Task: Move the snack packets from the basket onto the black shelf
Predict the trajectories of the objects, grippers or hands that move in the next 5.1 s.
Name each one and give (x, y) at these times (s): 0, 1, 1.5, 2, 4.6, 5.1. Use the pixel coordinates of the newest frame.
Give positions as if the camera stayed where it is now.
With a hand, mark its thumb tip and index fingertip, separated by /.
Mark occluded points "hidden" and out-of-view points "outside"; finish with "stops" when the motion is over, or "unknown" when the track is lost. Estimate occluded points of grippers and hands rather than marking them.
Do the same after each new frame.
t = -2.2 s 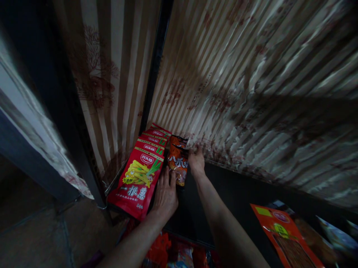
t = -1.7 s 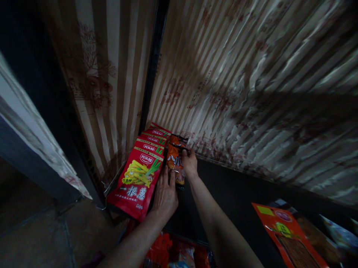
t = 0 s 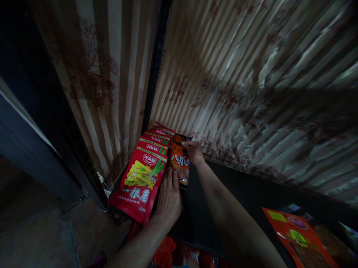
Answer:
left hand: (174, 195)/(175, 173) (174, 195)/(173, 173) (175, 195)/(175, 173) (175, 193)/(176, 175) outside outside

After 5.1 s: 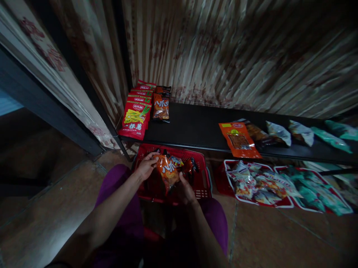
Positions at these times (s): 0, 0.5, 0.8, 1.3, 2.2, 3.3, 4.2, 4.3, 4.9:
orange and black snack packet: (167, 171) (172, 174) (168, 180) (172, 184) (182, 178) (176, 186) (162, 176) (163, 176) (167, 174)
left hand: (160, 158)/(158, 155) (175, 167)/(173, 163) (174, 180)/(170, 166) (179, 187)/(174, 164) (157, 196)/(165, 172) (159, 203)/(165, 181) (150, 191)/(155, 174) (152, 191)/(156, 175) (157, 193)/(160, 175)
right hand: (180, 171)/(172, 170) (176, 188)/(177, 180) (196, 178)/(195, 167) (184, 166)/(182, 168) (201, 140)/(201, 145) (180, 145)/(179, 147) (181, 151)/(179, 146) (179, 155)/(179, 153) (187, 147)/(184, 146)

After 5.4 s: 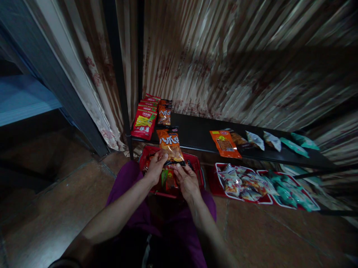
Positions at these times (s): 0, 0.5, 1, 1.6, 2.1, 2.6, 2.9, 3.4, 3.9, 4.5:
orange and black snack packet: (171, 146) (173, 150) (173, 152) (173, 152) (174, 154) (176, 156) (180, 155) (180, 151) (171, 160) (178, 163)
left hand: (169, 154)/(166, 151) (165, 144)/(165, 148) (166, 135)/(163, 137) (165, 137)/(162, 138) (165, 139)/(165, 135) (168, 138)/(166, 134) (169, 141)/(167, 139) (164, 135)/(167, 133) (170, 143)/(169, 139) (173, 166)/(175, 159)
right hand: (177, 165)/(178, 162) (181, 164)/(185, 165) (180, 169)/(183, 171) (182, 170)/(185, 170) (184, 173)/(186, 167) (188, 173)/(186, 170) (194, 176)/(191, 172) (179, 182)/(176, 171) (190, 162)/(195, 156) (191, 143)/(195, 150)

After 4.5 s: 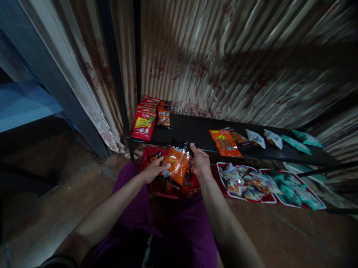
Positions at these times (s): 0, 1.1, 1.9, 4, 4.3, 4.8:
orange and black snack packet: (177, 163) (177, 151) (179, 151) (174, 156) (179, 156) (176, 163)
left hand: (172, 165)/(174, 158) (173, 150)/(171, 151) (173, 165)/(171, 155) (172, 173)/(177, 163) (182, 185)/(187, 173) (171, 149)/(169, 150)
right hand: (189, 143)/(193, 149) (181, 170)/(183, 166) (182, 168)/(184, 165) (186, 154)/(172, 154) (183, 159)/(178, 160) (180, 162)/(176, 160)

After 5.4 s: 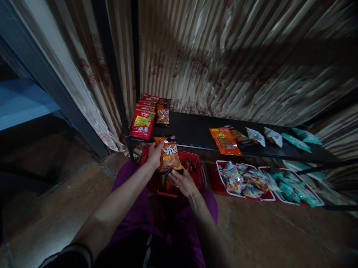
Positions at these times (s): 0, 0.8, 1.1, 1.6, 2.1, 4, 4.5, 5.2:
orange and black snack packet: (169, 154) (172, 152) (174, 151) (171, 150) (173, 150) (165, 120) stops
left hand: (165, 141)/(162, 142) (169, 136)/(165, 138) (170, 150)/(169, 149) (167, 160)/(166, 152) unknown
right hand: (173, 171)/(176, 165) (174, 168)/(179, 170) (176, 166)/(180, 169) (185, 153)/(186, 150) (181, 136)/(184, 138) (168, 108)/(170, 112) (169, 109)/(170, 110) (171, 110)/(170, 113)

